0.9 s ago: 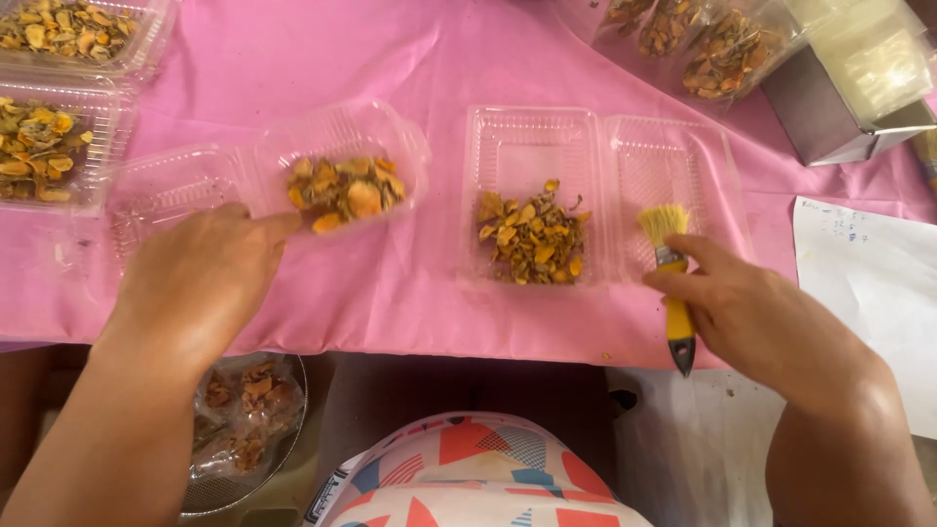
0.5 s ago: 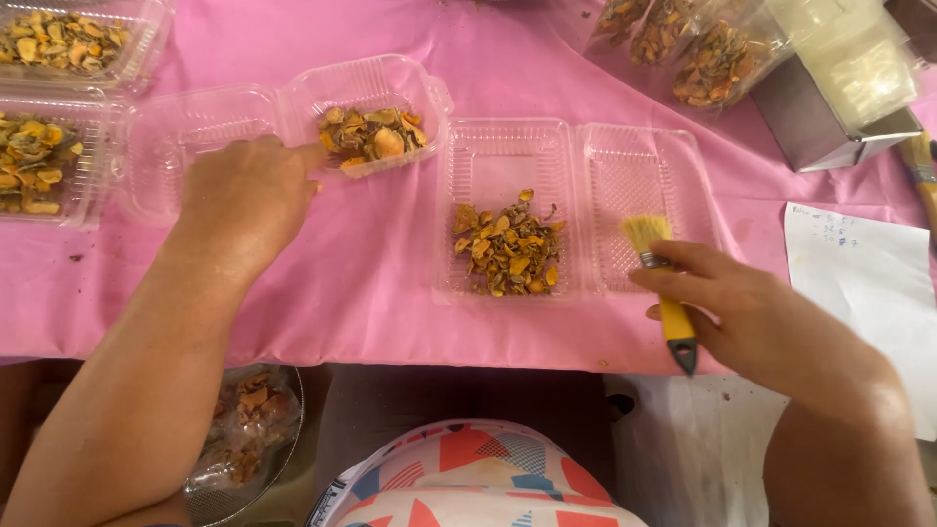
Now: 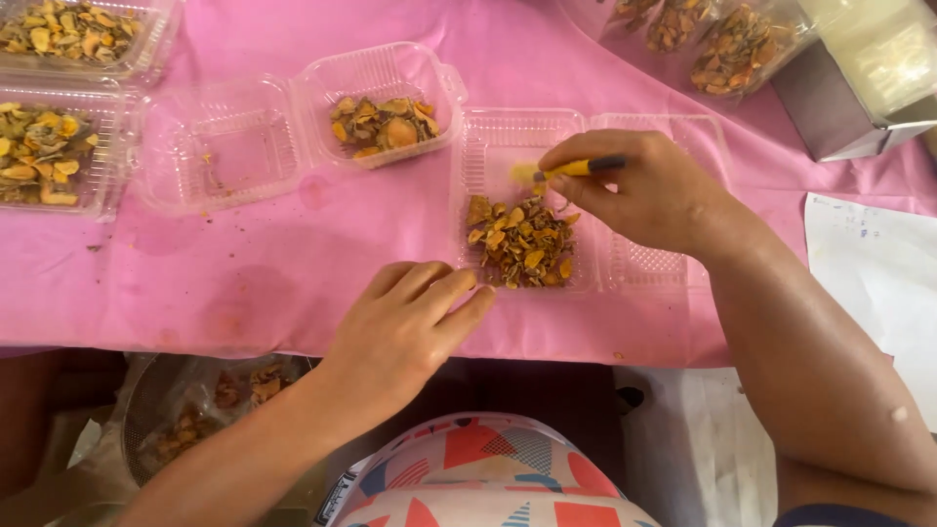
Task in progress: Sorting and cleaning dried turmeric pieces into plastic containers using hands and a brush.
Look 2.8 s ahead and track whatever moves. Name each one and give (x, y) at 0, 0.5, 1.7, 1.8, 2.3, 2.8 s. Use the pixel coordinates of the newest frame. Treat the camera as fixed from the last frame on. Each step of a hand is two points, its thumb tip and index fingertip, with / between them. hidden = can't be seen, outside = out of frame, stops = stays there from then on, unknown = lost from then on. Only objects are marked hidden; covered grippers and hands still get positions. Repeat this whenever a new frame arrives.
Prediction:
yellow paintbrush with black tip: (574, 168) (557, 184) (682, 233) stops
empty clear plastic bag: hidden hidden (899, 27) (895, 40) (691, 72) (586, 140)
left hand: (452, 309)/(481, 290) (455, 292)/(478, 283) (477, 284)/(485, 272) (518, 266)/(472, 281) (637, 239)/outside (546, 89)/(545, 84)
right hand: (555, 180)/(546, 168) (542, 194)/(517, 187) outside outside (669, 84)/(665, 68) (632, 78)/(638, 36)

